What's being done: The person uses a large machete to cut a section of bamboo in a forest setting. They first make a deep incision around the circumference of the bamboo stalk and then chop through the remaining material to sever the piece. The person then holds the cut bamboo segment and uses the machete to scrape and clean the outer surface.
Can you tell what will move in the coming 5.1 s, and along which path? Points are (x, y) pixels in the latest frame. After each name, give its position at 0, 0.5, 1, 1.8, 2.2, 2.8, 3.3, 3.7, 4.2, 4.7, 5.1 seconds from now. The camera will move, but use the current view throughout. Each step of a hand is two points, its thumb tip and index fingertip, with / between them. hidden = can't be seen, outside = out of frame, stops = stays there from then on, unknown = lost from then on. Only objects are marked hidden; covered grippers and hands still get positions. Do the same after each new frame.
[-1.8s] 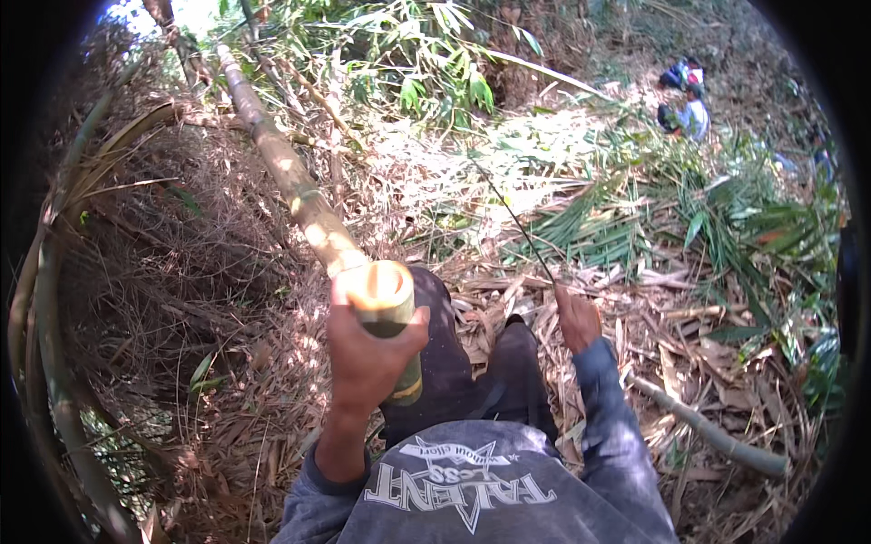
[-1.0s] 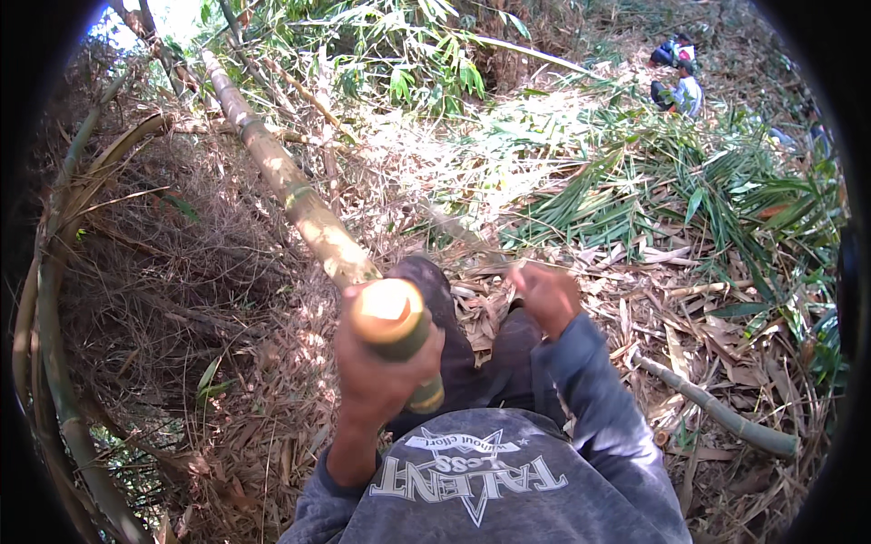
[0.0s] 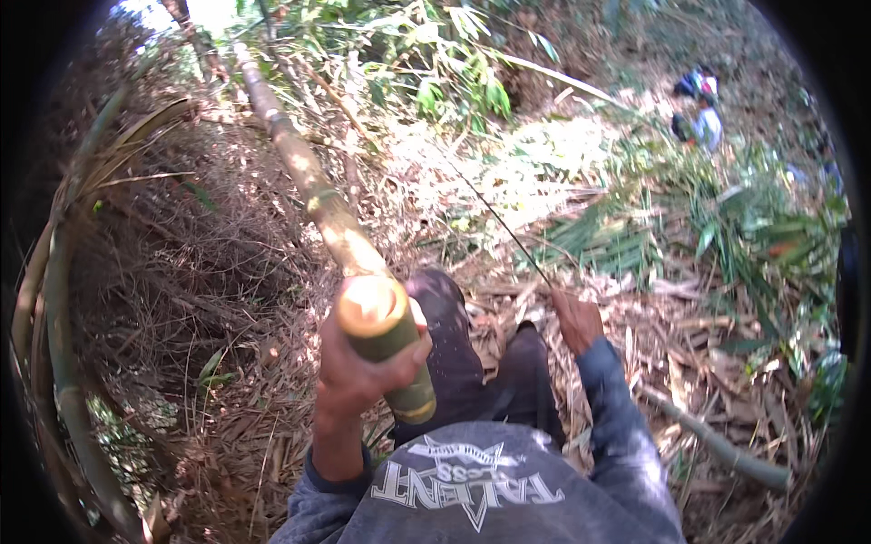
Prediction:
large machete: (504, 224) (339, 308) (480, 254) (474, 237) (328, 323) (467, 230) (477, 218) (477, 201) (483, 209) (495, 208) (488, 242)
short green bamboo segment: (391, 348) (418, 354) (393, 357) (390, 354) (409, 362) (392, 337) (408, 291) (409, 328) (431, 301) (429, 310) (415, 305)
left hand: (427, 356)/(399, 300) (437, 340)/(423, 303) (412, 340)/(404, 295) (406, 350)/(404, 294) (410, 354)/(419, 304) (414, 320)/(393, 282) (439, 298)/(395, 246) (446, 289)/(407, 248) (469, 298)/(412, 247) (433, 276)/(408, 242) (346, 246)/(381, 238)
right hand: (543, 299)/(548, 299) (460, 351)/(494, 327) (521, 309)/(528, 320) (524, 306)/(531, 319) (449, 358)/(485, 337) (519, 299)/(514, 324) (471, 315)/(468, 323) (456, 310)/(451, 298) (444, 321)/(453, 325) (457, 314)/(455, 290) (467, 339)/(463, 317)

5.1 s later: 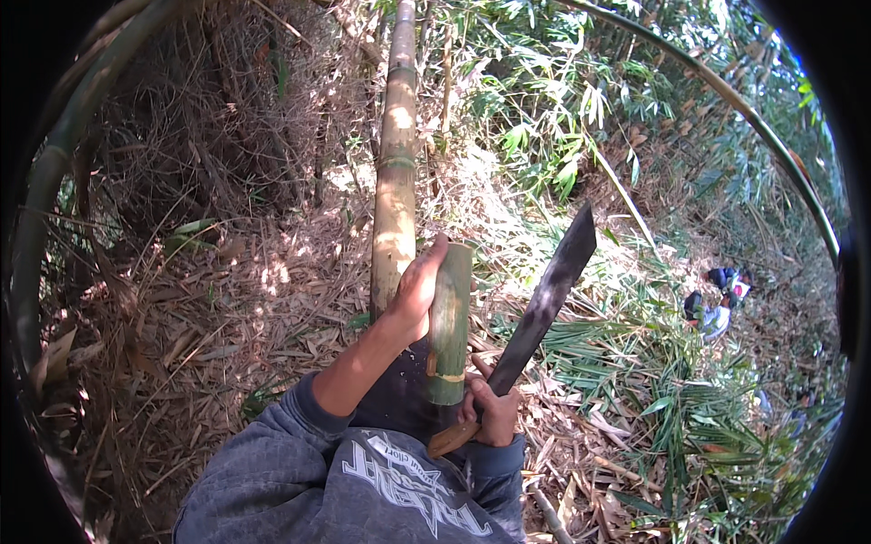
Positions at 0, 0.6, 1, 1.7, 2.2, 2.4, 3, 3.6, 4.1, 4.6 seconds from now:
large machete: (538, 316) (523, 301) (510, 242) (436, 203) (430, 200) (446, 195) (423, 205) (419, 204) (411, 209) (407, 212)
short green bamboo segment: (450, 324) (454, 296) (406, 250) (381, 230) (381, 231) (384, 233) (379, 224) (378, 227) stops
left hand: (436, 236)/(463, 251) (426, 244)/(461, 262) (414, 285)/(394, 258) (378, 253)/(363, 239) (375, 257)/(361, 231) (375, 264)/(361, 231) (376, 247)/(361, 229) (376, 250)/(359, 228) stops
right hand: (474, 378)/(472, 357) (452, 365)/(462, 336) (490, 314)/(481, 312) (459, 252)/(457, 254) (452, 244)/(451, 249) (460, 245)/(460, 251) (448, 249)/(449, 254) (443, 244)/(444, 250) (438, 247)/(445, 256) (437, 251)/(444, 254)

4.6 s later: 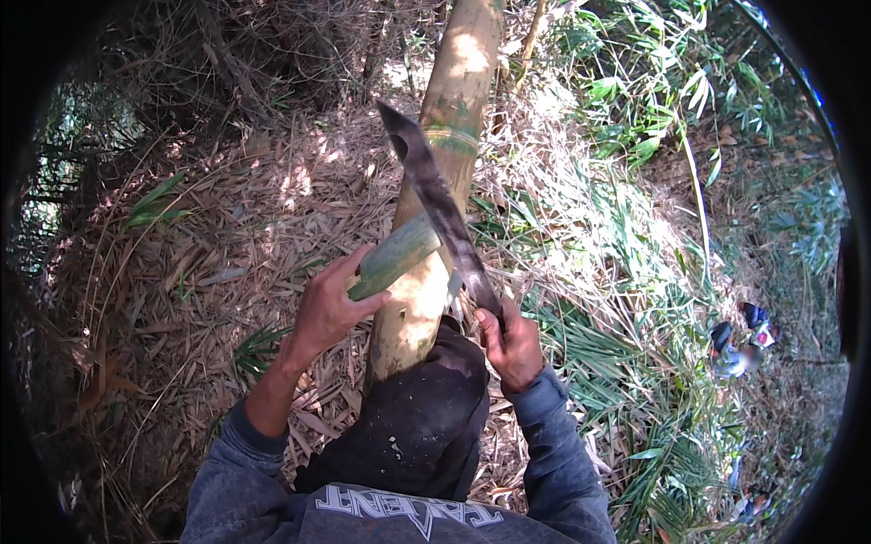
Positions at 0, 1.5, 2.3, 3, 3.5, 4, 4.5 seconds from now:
large machete: (449, 227) (527, 173) (483, 199) (409, 239) (421, 238) (422, 238) (475, 200)
short green bamboo segment: (395, 256) (399, 244) (399, 243) (378, 284) (377, 285) (377, 286) (390, 239)
left hand: (385, 297)/(368, 246) (377, 289)/(363, 234) (381, 296)/(367, 248) (368, 327)/(348, 268) (366, 326)/(350, 273) (365, 331)/(354, 266) (373, 284)/(362, 225)
right hand: (479, 312)/(489, 314) (495, 295)/(494, 296) (495, 308)/(501, 303) (472, 335)/(474, 298) (464, 332)/(469, 304) (464, 328)/(471, 316) (491, 289)/(491, 298)

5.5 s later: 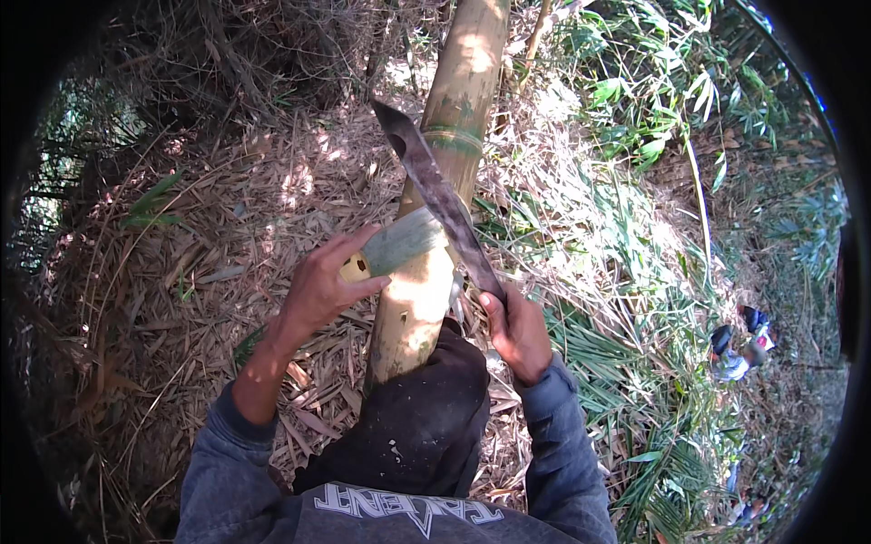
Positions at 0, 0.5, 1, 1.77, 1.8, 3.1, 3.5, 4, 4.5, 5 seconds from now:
large machete: (449, 215) (478, 197) (453, 203) (423, 212) (421, 209) (487, 187) (448, 204) (445, 211) (455, 200) (423, 214)
left hand: (384, 285)/(373, 225) (380, 288)/(371, 229) (371, 296)/(356, 235) (373, 291)/(354, 236) (371, 290)/(352, 237) (372, 281)/(371, 219) (376, 281)/(373, 220) (375, 281)/(372, 223) (369, 299)/(361, 236) (366, 299)/(356, 237)
right hand: (484, 295)/(493, 304) (495, 297)/(500, 306) (482, 307)/(491, 292) (465, 302)/(476, 301) (465, 303)/(476, 304) (494, 286)/(492, 290) (491, 289)/(503, 297) (476, 293)/(483, 298) (488, 311)/(497, 300) (466, 313)/(472, 301)

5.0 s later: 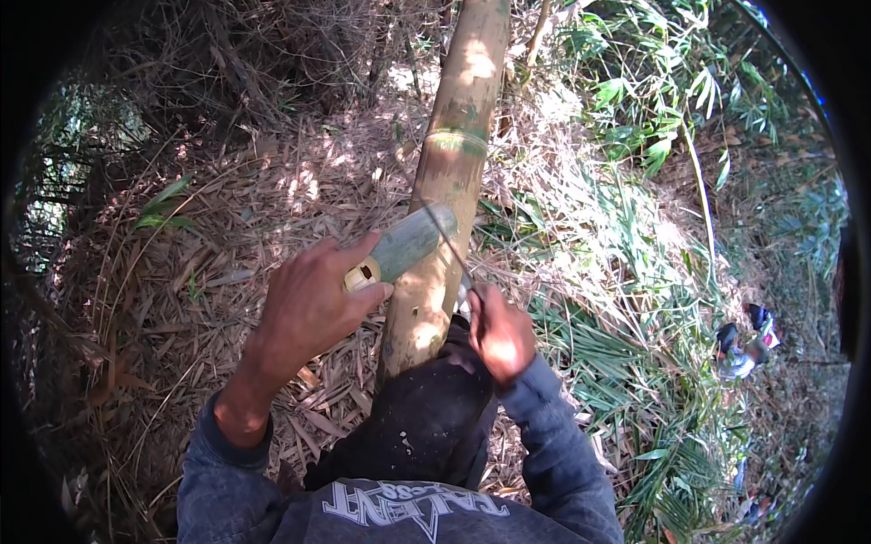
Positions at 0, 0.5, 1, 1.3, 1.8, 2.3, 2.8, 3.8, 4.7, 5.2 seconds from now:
large machete: (431, 212) (439, 194) (427, 211) (521, 178) (460, 200) (459, 208) (447, 206) (457, 192) (431, 187) (490, 187)
short green bamboo segment: (395, 252) (395, 259) (397, 259) (396, 249) (401, 239) (402, 240) (402, 242) (401, 253) (402, 255) (404, 235)
right hand: (473, 306)/(479, 295) (481, 309)/(484, 295) (473, 300)/(483, 302) (508, 289)/(506, 292) (485, 285)/(489, 292) (483, 281)/(483, 290) (482, 281)/(485, 278) (494, 314)/(497, 292) (476, 309)/(485, 302) (494, 302)/(489, 296)

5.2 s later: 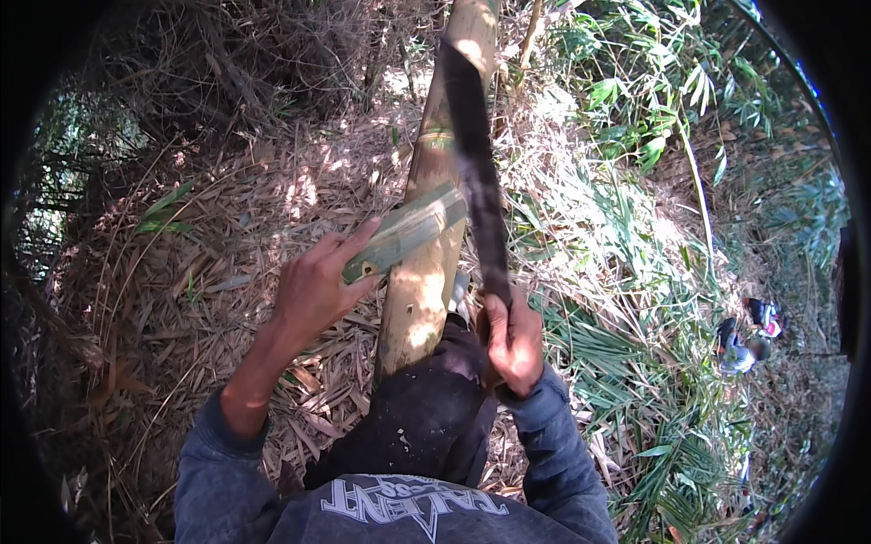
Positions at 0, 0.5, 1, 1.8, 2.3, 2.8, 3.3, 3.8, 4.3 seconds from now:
large machete: (482, 186) (454, 198) (452, 205) (428, 166) (423, 169) (486, 169) (454, 187) (445, 197) (449, 190)
left hand: (369, 289)/(373, 224) (380, 272)/(383, 214) (383, 274)/(381, 210) (374, 268)/(363, 221) (373, 273)/(364, 221) (378, 265)/(378, 205) (383, 256)/(383, 201) stops
right hand: (488, 299)/(483, 294) (483, 278)/(489, 285) (477, 280)/(485, 288) (468, 285)/(473, 273) (465, 289)/(473, 285) (485, 288)/(487, 285) (480, 269)/(485, 276) stops

